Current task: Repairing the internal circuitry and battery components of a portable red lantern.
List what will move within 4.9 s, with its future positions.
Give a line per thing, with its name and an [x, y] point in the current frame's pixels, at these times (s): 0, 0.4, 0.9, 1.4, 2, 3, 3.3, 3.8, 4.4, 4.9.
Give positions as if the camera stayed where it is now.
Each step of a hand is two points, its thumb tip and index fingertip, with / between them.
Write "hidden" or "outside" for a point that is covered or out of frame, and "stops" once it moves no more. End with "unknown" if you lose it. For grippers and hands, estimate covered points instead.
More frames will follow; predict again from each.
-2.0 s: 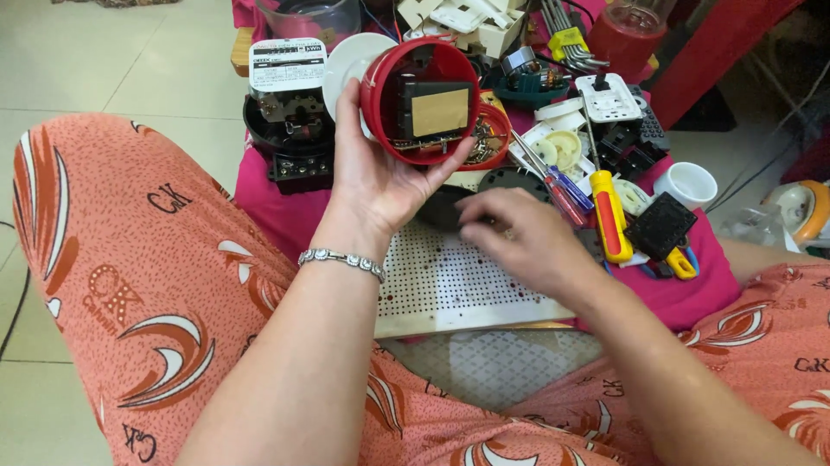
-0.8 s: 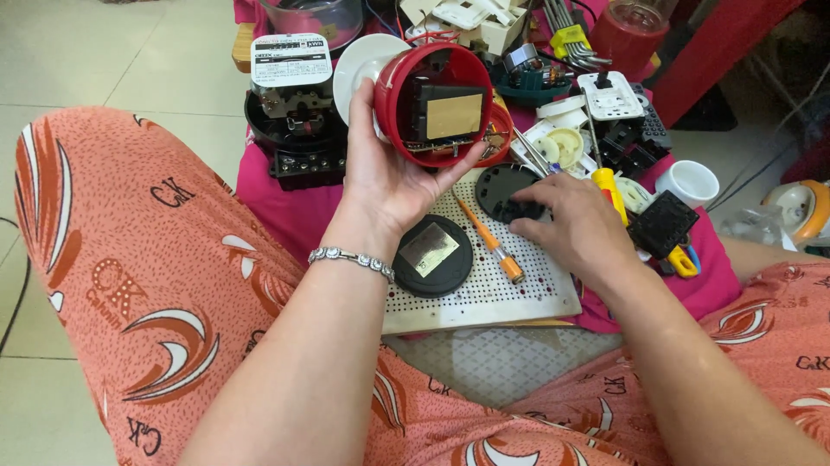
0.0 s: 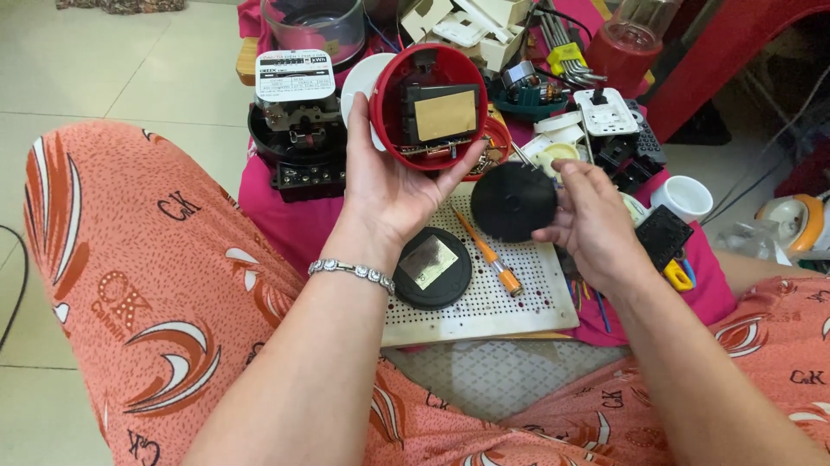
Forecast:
red lantern with white top: [419, 106] [422, 101] [424, 103] [425, 107] [422, 103] [421, 114] [423, 113] [429, 130] [448, 125] [436, 108]
black round base cover: [514, 202] [507, 210] [536, 181] [522, 190] [531, 182] [467, 123] [466, 118] [468, 138] [491, 137] [458, 107]
left hand: [361, 94]/[428, 95] [359, 91]/[430, 89] [361, 94]/[430, 92] [362, 96]/[431, 93] [359, 97]/[430, 95] [383, 92]/[464, 99] [385, 93]/[462, 95] [394, 102]/[454, 129] [494, 135]/[432, 82] [448, 106]/[406, 69]
right hand: [572, 167]/[555, 165] [533, 203]/[531, 177] [568, 179]/[572, 158] [553, 182]/[553, 167] [566, 174]/[568, 158] [509, 102]/[520, 85] [507, 97]/[490, 92] [527, 111]/[505, 98] [553, 117]/[499, 123] [523, 108]/[482, 106]

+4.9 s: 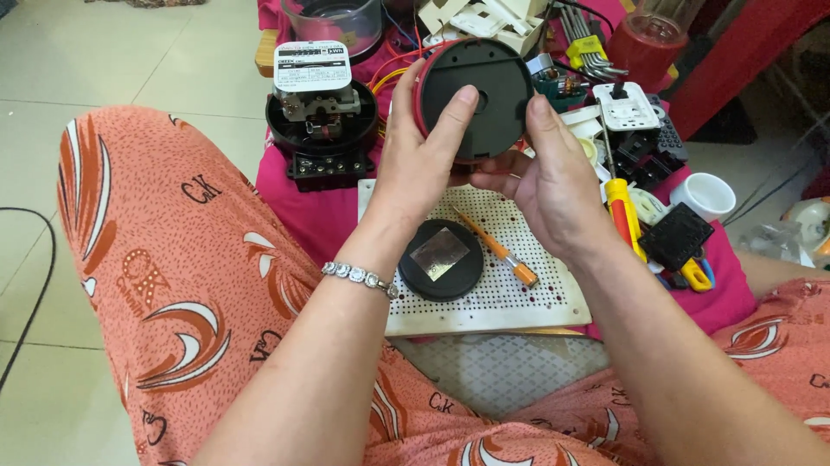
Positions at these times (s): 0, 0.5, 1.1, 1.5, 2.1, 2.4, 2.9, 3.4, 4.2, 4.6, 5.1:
red lantern with white top: [454, 101] [454, 101] [467, 101] [471, 93] [480, 76] [466, 76] [461, 80] stops
black round base cover: [476, 100] [471, 101] [489, 121] [486, 117] [495, 113] [490, 99] [482, 102] stops
left hand: [467, 99]/[425, 62] [464, 100]/[424, 66] [433, 94]/[446, 65] [430, 97]/[442, 58] [444, 92]/[447, 43] [418, 89]/[433, 48] [402, 89]/[426, 44] [402, 81]/[435, 45] [412, 86]/[437, 47] [418, 85]/[434, 45] [416, 84]/[429, 45]
right hand: [543, 101]/[501, 100] [529, 105]/[503, 82] [546, 109]/[522, 87] [550, 104]/[524, 73] [560, 83]/[529, 39] [532, 88]/[540, 51] [539, 88]/[538, 71] [538, 95]/[540, 78] [542, 96]/[544, 84] [539, 100]/[544, 84] [537, 101]/[540, 80]

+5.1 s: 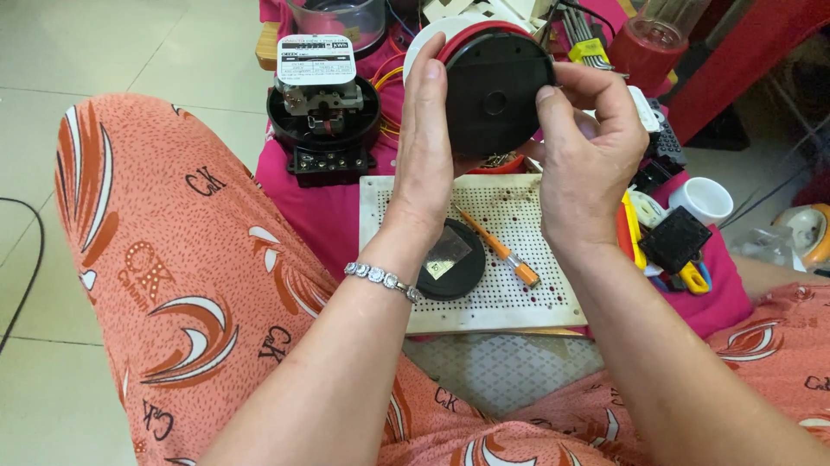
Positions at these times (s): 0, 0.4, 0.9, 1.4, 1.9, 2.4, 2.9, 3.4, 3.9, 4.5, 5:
red lantern with white top: [469, 71] [469, 72] [472, 77] [470, 82] [459, 84] [462, 80] [469, 72] [468, 94] [468, 100] [483, 85] [484, 77]
black round base cover: [495, 96] [496, 94] [498, 96] [489, 97] [477, 100] [472, 99] [471, 90] [466, 97] [469, 89] [490, 56] [491, 51]
left hand: [429, 74]/[440, 35] [428, 75]/[444, 39] [432, 77]/[448, 40] [426, 76]/[442, 42] [417, 73]/[433, 46] [409, 72]/[429, 47] [393, 74]/[426, 42] [394, 83]/[436, 64] [396, 74]/[445, 70] [495, 127]/[435, 34] [502, 133]/[435, 19]
right hand: [550, 96]/[553, 74] [548, 97]/[555, 73] [553, 96]/[562, 55] [535, 102]/[538, 63] [523, 107]/[529, 74] [515, 108]/[520, 63] [527, 60]/[510, 32] [525, 63]/[505, 40] [518, 101]/[514, 48] [552, 69]/[537, 35] [549, 70]/[538, 36]

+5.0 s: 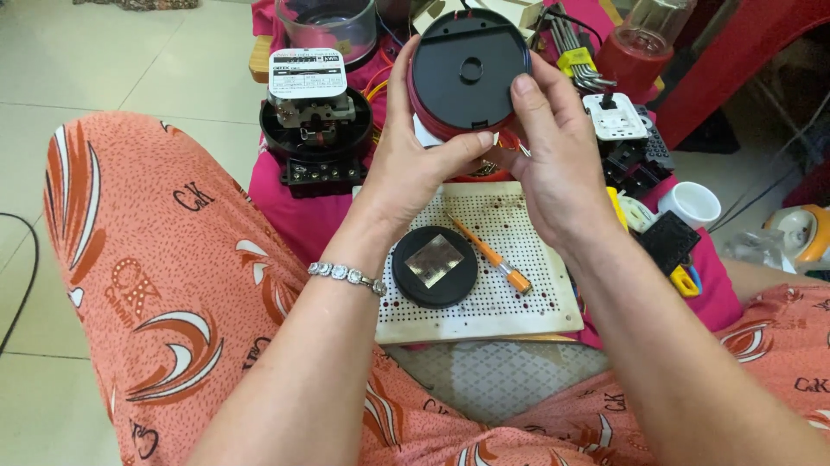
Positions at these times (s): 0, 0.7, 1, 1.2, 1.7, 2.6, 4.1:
red lantern with white top: [464, 93] [465, 90] [470, 98] [471, 103] [462, 125] [473, 125] [475, 119]
black round base cover: [469, 69] [519, 67] [521, 80] [520, 87] [524, 124] [534, 149] [526, 141]
left hand: [483, 146]/[416, 38] [507, 149]/[464, 31] [513, 151]/[471, 41] [512, 146]/[471, 47] [520, 156]/[490, 71] [519, 176]/[517, 88] [502, 163]/[507, 77]
right hand: [525, 86]/[515, 54] [551, 101]/[523, 104] [552, 112]/[517, 123] [549, 116]/[516, 121] [525, 165]/[508, 157] [552, 140]/[505, 139] [582, 118]/[517, 111]

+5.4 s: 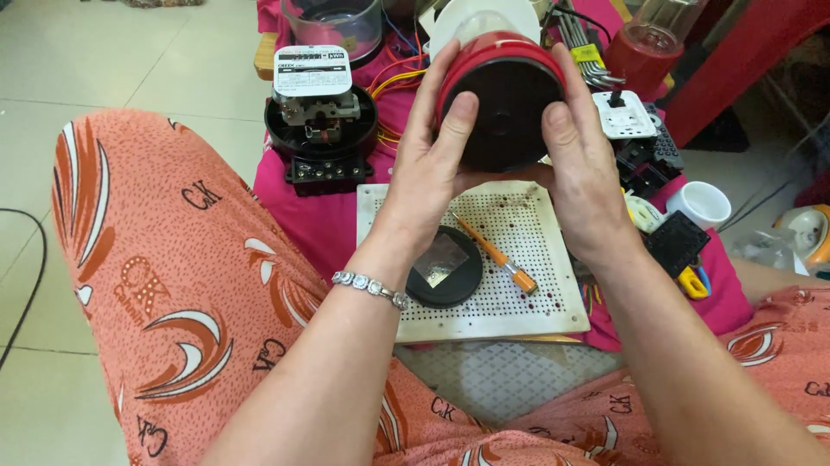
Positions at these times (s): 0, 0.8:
left hand: [472, 102]/[457, 44] [434, 97]/[450, 58]
right hand: [555, 110]/[557, 53] [534, 109]/[547, 56]

